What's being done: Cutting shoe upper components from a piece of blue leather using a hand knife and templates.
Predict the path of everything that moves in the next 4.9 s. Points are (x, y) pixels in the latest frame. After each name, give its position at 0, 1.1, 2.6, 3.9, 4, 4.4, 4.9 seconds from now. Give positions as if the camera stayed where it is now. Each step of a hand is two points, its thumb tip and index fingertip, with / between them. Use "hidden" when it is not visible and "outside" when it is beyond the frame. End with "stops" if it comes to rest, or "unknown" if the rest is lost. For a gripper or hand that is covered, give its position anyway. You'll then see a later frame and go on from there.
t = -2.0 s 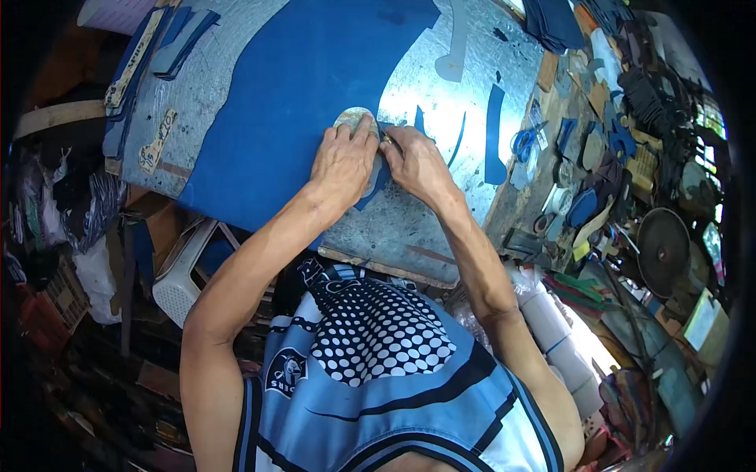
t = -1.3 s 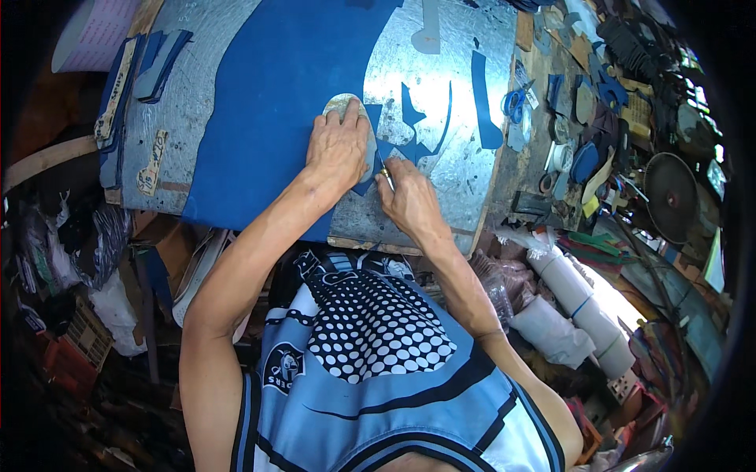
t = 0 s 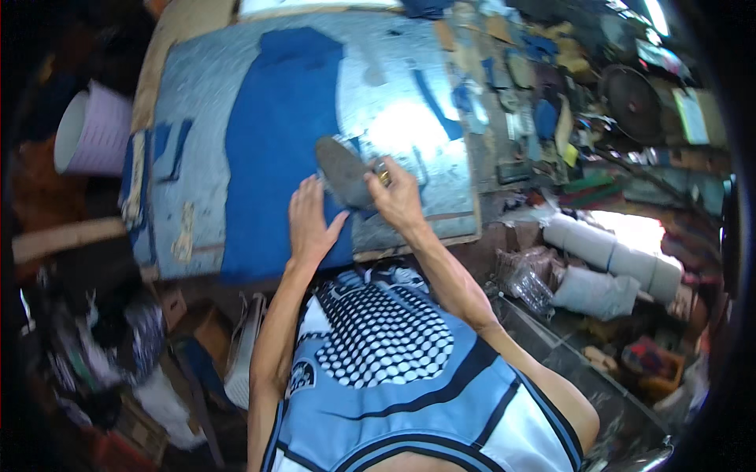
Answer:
hand knife: (383, 175) (541, 152) hidden (441, 181) (444, 185) (445, 188) (441, 183)
oval metal template with matching leather piece: (345, 172) (519, 131) hidden (539, 116) stops
tan tongue-shaped template: hidden (532, 70) hidden (423, 171) stops
left hand: (344, 213)/(319, 179) (429, 193)/(430, 167) (441, 209)/(433, 183) (321, 59)/(321, 52) (346, 61)/(346, 53) (344, 47)/(348, 35) (350, 78)/(360, 65)
right hand: (369, 176)/(371, 165) (536, 144)/(538, 132) (539, 78)/(532, 76) (430, 185)/(427, 189) (435, 186)/(430, 189) (437, 192)/(434, 192) (432, 187)/(430, 188)

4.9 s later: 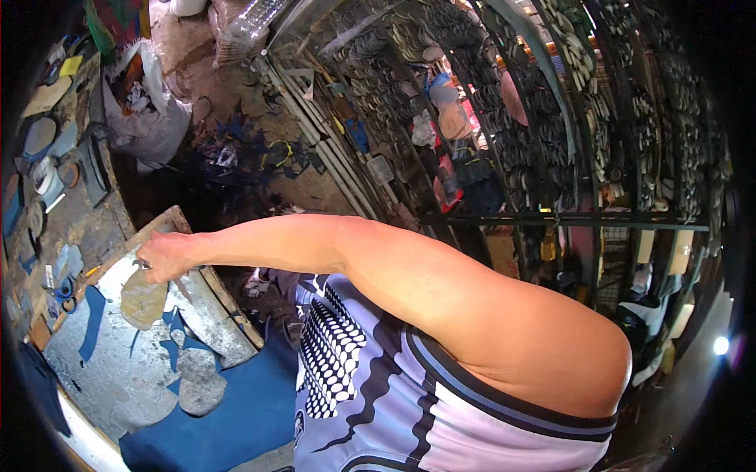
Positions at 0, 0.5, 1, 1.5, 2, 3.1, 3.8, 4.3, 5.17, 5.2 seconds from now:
hand knife: (143, 264) (145, 263) (211, 232) (191, 229) (181, 247) (161, 347) (149, 354) (152, 356) (145, 362) (143, 362)
large blue leather sheet: (224, 427) (224, 427) (224, 427) (224, 427) (224, 427) (228, 425) (240, 421) stops
tan tongue-shaped template: (144, 299) (143, 297) (148, 272) (133, 289) (117, 302) (160, 416) (169, 418) (173, 420) stops
left hand: (119, 368)/(104, 366) (149, 320)/(133, 315) (155, 470)/outside (268, 300)/(232, 303) (320, 385)/(320, 383) (310, 385)/(303, 377) (301, 368)/(295, 361) (301, 374)/(303, 375) (309, 375)/(305, 366) (309, 374)/(305, 364)
right hand: (153, 279)/(154, 268) (154, 280)/(158, 268) (166, 237)/(163, 224) (145, 245)/(148, 239) (143, 263)/(139, 255) (147, 381)/(144, 372) (150, 389)/(148, 382) (158, 392)/(155, 384) stops

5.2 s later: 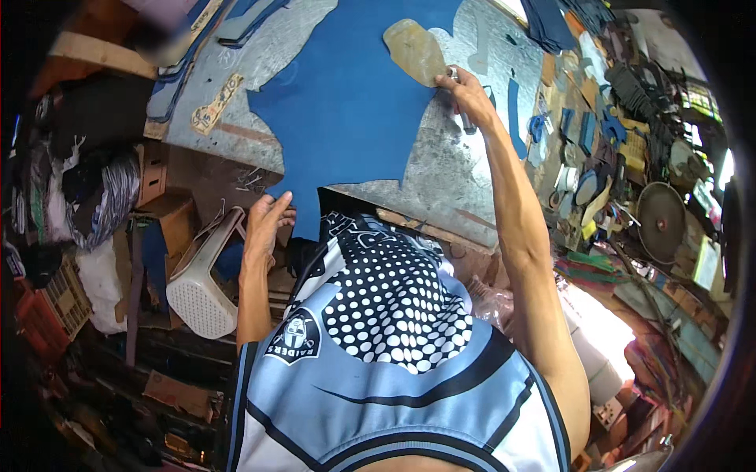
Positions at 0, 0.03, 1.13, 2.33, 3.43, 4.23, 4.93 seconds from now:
hand knife: (463, 112) (465, 112) (484, 151) hidden hidden (511, 93) (449, 168)
large blue leather sheet: (354, 94) (356, 94) (381, 76) (383, 84) (383, 84) (364, 103) (366, 96)
tan tongue-shaped template: (415, 52) (416, 51) (509, 73) (407, 51) (371, 37) stops
curved metal strip template: (481, 42) (481, 42) (481, 42) (481, 42) (484, 41) (491, 46) (441, 108)
left hand: (289, 192)/(292, 193) (289, 193)/(293, 195) (295, 186)/(286, 175) (398, 99)/(406, 79) (342, 182)/(330, 150) (279, 173)/(279, 174) (277, 154)/(269, 140)
right hand: (440, 77)/(441, 78) (441, 76)/(442, 77) (497, 113)/(492, 113) (462, 183)/(472, 175) (473, 53)/(489, 58) (488, 55)/(497, 62) (447, 133)/(445, 120)

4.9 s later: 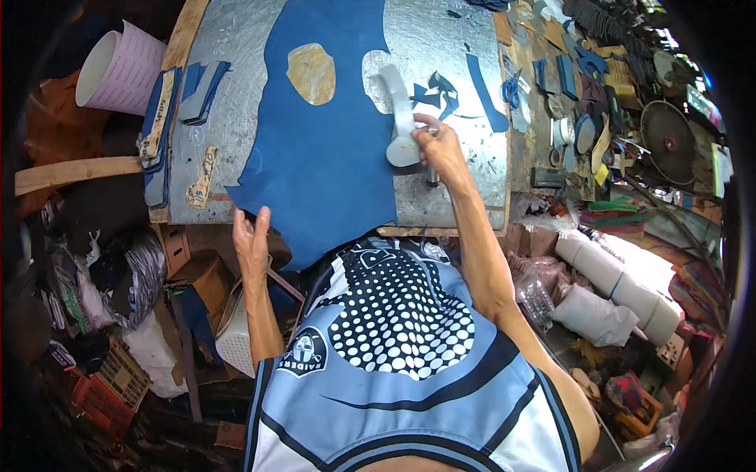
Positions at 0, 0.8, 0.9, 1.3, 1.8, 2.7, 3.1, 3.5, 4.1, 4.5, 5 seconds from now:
hand knife: (432, 165) (404, 163) (403, 163) (400, 171) (425, 188) (454, 227) (465, 244) (382, 235) (351, 247) (414, 213) (415, 199)
large blue leather sheet: (325, 130) (323, 124) (323, 124) (323, 124) (323, 124) (323, 124) (323, 124) (323, 124) (323, 124) (312, 159) (305, 161)
tan tongue-shaped template: (312, 73) (312, 73) (312, 73) (312, 73) (312, 73) (284, 50) (315, 66) (301, 237) (297, 247) (391, 147) (382, 138)
curved metal strip template: (400, 112) (364, 122) (363, 122) (364, 123) (390, 138) (491, 93) (485, 96) stops
left hand: (267, 210)/(258, 198) (338, 154)/(330, 128) (349, 136)/(341, 109) (353, 117)/(342, 89) (329, 114)/(313, 87) (303, 53)/(293, 15) (284, 50)/(286, 51) (269, 210)/(275, 208) (271, 233)/(278, 232) (284, 235)/(291, 231) (289, 226)/(293, 238)
right hand: (417, 133)/(412, 120) (387, 139)/(380, 120) (385, 139)/(378, 121) (384, 141)/(377, 123) (411, 160)/(402, 149) (503, 111)/(504, 103) (469, 201)/(463, 191) (367, 240)/(366, 225) (339, 251)/(337, 242) (406, 171)/(408, 171) (399, 159)/(402, 160)

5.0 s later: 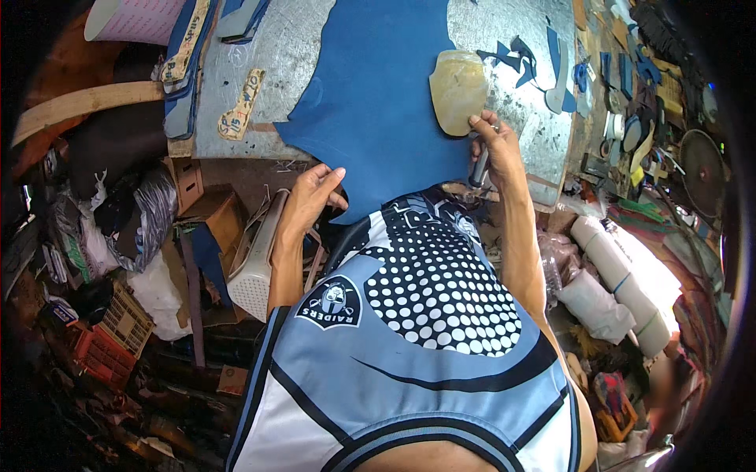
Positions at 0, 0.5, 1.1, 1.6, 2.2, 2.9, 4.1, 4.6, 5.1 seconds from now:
hand knife: (481, 163) (484, 129) (504, 110) (485, 108) (532, 122) hidden (454, 120) (473, 199) (417, 171)
large blue leather sheet: (378, 100) (389, 64) (406, 49) (408, 24) (419, 35) stops
tan tongue-shaped template: (458, 92) (453, 63) (478, 48) (447, 65) (464, 20) stops
left hand: (342, 169)/(342, 183) (354, 146)/(350, 162) (371, 127)/(368, 137) (368, 129)/(366, 128) (384, 138)/(374, 118) (397, 154)/(379, 127) (396, 133)/(383, 72) (394, 129)/(387, 77) (399, 124)/(393, 107)
right hand: (472, 118)/(473, 119) (472, 87)/(470, 91) (497, 70)/(495, 72) (473, 91)/(470, 90) (529, 76)/(520, 76) (597, 83)/(596, 95) (435, 118)/(434, 115) (471, 186)/(460, 177) (426, 184)/(422, 158)

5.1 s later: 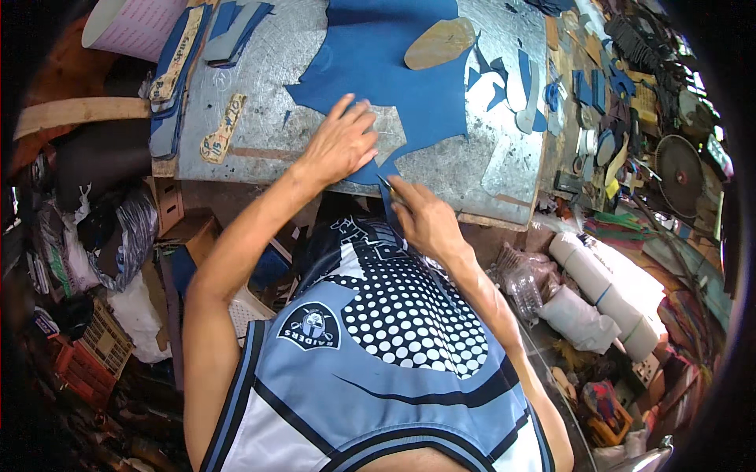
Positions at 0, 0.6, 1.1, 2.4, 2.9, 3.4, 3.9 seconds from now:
hand knife: (391, 191) (383, 110) (382, 107) (417, 137) (371, 102) (367, 105) (400, 109)
left hand: (374, 145)/(369, 128) (438, 145)/(396, 112) (436, 144)/(403, 108) (376, 162)/(377, 138) (383, 157)/(374, 122) stops
right hand: (399, 203)/(396, 177) (370, 128)/(371, 105) (369, 124)/(366, 100) (416, 149)/(414, 127) (384, 109)/(375, 99) (380, 109)/(371, 99) (414, 111)/(403, 103)

